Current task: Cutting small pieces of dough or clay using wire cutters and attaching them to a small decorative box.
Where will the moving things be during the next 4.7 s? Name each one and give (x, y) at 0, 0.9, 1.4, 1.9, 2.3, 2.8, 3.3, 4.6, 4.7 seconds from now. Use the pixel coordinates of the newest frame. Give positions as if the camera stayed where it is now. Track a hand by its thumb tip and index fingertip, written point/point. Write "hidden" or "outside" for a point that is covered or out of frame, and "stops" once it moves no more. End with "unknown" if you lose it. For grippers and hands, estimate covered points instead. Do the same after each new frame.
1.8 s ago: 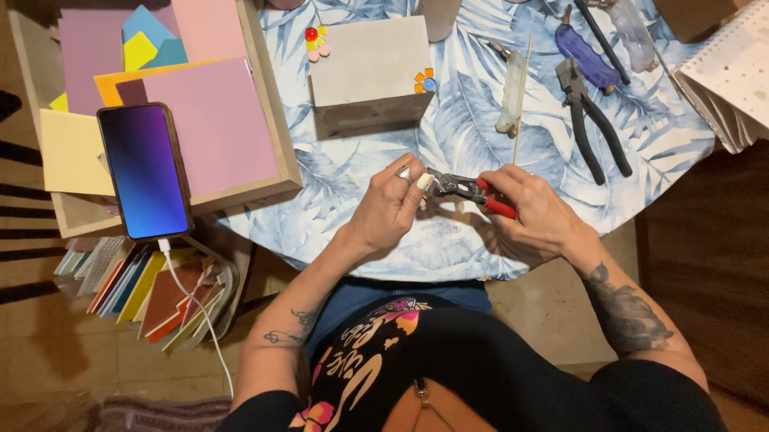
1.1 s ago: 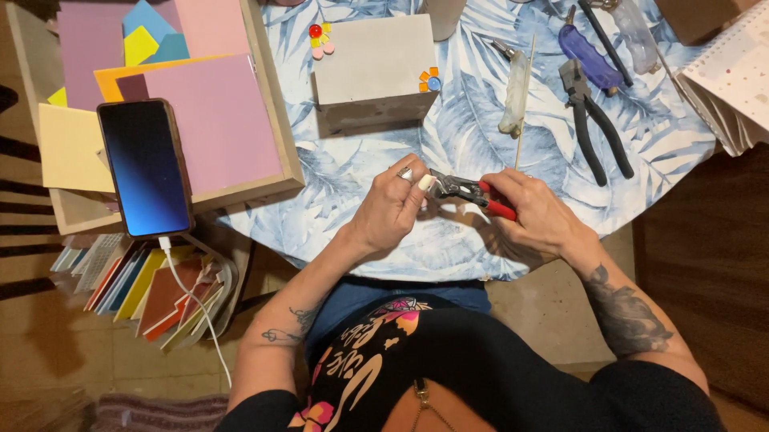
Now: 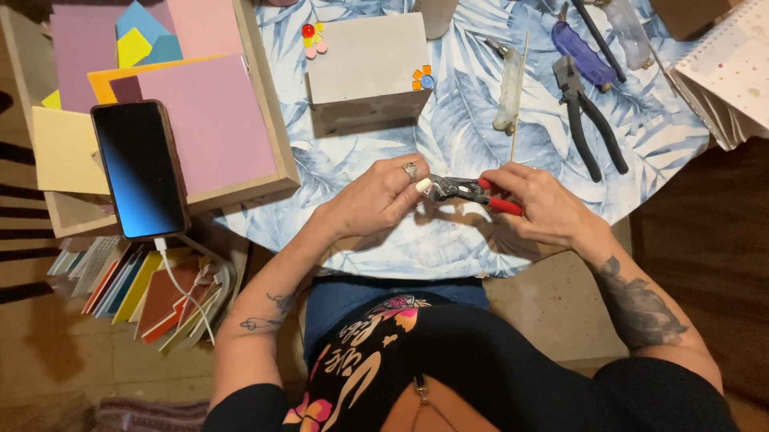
small pale pink craft piece: (429, 191) (428, 189) (426, 192) (425, 192) (425, 191) (425, 191) (424, 190) (431, 174) (431, 176)
left hand: (424, 181)/(423, 195) (423, 181)/(429, 195) (423, 182)/(425, 198) (421, 179)/(418, 196) (422, 179)/(414, 197) (421, 182)/(416, 199) (421, 181)/(420, 200) (423, 165)/(423, 186) (425, 167)/(425, 187)
right hand: (495, 211)/(481, 179) (493, 209)/(483, 186) (494, 211)/(477, 180) (495, 208)/(477, 177) (496, 207)/(485, 181) (495, 208)/(477, 176) (496, 207)/(478, 175) (484, 217)/(479, 183) (477, 220)/(476, 186)

